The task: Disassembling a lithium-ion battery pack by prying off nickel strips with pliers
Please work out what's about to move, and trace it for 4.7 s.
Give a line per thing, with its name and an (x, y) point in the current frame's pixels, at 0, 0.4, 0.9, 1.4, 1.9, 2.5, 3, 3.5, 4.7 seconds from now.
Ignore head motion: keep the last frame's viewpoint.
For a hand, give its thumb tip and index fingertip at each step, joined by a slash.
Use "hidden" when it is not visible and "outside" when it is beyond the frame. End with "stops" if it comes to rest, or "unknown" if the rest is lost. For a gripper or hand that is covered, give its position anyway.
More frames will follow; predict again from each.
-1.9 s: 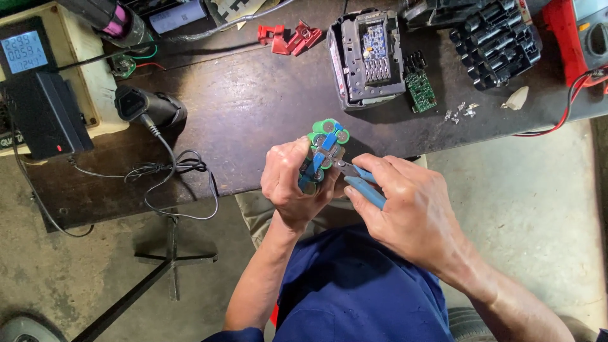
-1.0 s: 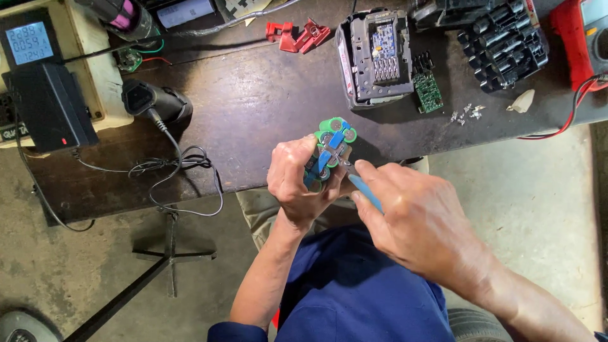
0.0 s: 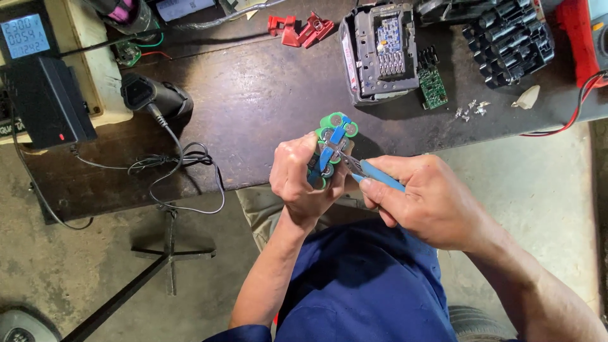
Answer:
blue-handled pliers: (372, 174) (367, 176) (364, 186) (375, 179) (360, 177) (369, 182) (368, 170) (368, 157) (361, 178)
right hand: (365, 184)/(377, 209) (374, 202)/(358, 155) (366, 200)/(356, 167) (367, 188)/(345, 169) (369, 193)/(356, 154) (360, 188)/(342, 176) (377, 189)/(374, 147) (382, 177)/(368, 136) (359, 185)/(384, 190)

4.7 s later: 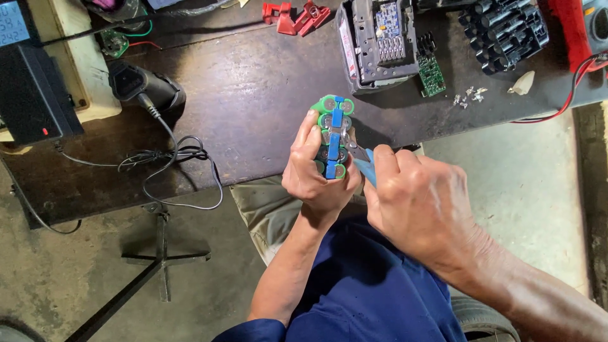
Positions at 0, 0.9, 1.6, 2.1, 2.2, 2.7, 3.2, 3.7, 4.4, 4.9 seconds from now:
blue-handled pliers: (365, 166) (383, 149) (387, 131) (386, 127) (386, 128) (383, 127) (379, 140) (378, 152) (383, 140) (373, 151)
left hand: (336, 149)/(319, 132) (344, 141)/(324, 125) (351, 143)/(327, 121) (354, 141)/(326, 121) (351, 144)/(326, 120) (350, 143)/(326, 120) (346, 144)/(321, 125) stops
right hand: (363, 175)/(389, 177) (396, 173)/(393, 121) (415, 103)/(362, 104) (403, 100)/(362, 101) (415, 100)/(363, 102) (403, 100)/(364, 100) (382, 108)/(394, 122) (401, 163)/(378, 131) (406, 141)/(369, 112) (412, 156)/(388, 130)

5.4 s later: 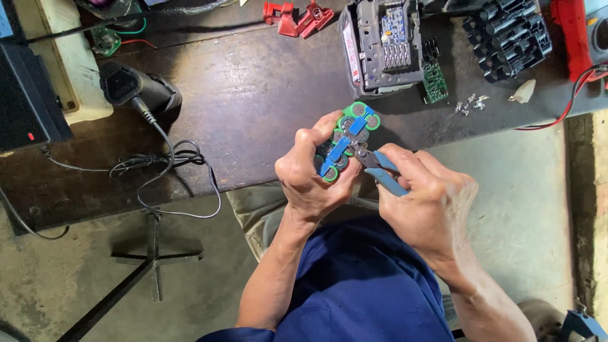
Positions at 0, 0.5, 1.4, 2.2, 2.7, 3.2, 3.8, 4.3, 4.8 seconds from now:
blue-handled pliers: (382, 170) (389, 173) (393, 165) (399, 159) (393, 161) (401, 155) (402, 153) (401, 159) (387, 158)
left hand: (350, 154)/(328, 133) (359, 153)/(337, 131) (361, 150)/(334, 128) (351, 152)/(338, 120) (353, 149)/(337, 121) (352, 150)/(335, 122) (351, 149)/(336, 120) (351, 151)/(336, 119) (358, 152)/(332, 123)
right hand: (382, 170)/(379, 153) (370, 170)/(370, 158) (373, 161)/(377, 152) (406, 169)/(413, 126) (408, 156)/(406, 133) (404, 159)/(404, 155) (384, 160)/(387, 147) (403, 167)/(412, 129) (406, 154)/(412, 135)

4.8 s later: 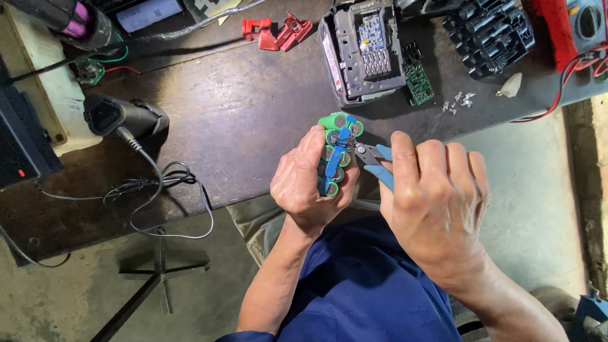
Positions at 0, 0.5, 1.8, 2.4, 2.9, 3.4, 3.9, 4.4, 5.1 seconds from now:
green battery cell pack with blue tape: (337, 155) (333, 155) (332, 154) (329, 148) (318, 149) (318, 150) (322, 153) stops
blue-handled pliers: (378, 163) (379, 163) (382, 145) (388, 176) (399, 188) (359, 193) (356, 188) (350, 188) (357, 186)
small crumpled nickel strip: (348, 142) (339, 139) (341, 133) (320, 136) (304, 159) (316, 167) (321, 172) stops
left hand: (349, 160)/(321, 134) (343, 160)/(317, 135) (339, 182)/(309, 160) (354, 194)/(312, 92) (340, 165)/(294, 142) (328, 169)/(305, 139) stops
right hand: (397, 159)/(402, 140) (379, 163)/(388, 164) (394, 130)/(388, 109) (368, 170)/(374, 147) (379, 185)/(398, 158) (360, 193)/(372, 164) (361, 198)/(367, 156) (359, 204)/(367, 164) (356, 187)/(372, 188)

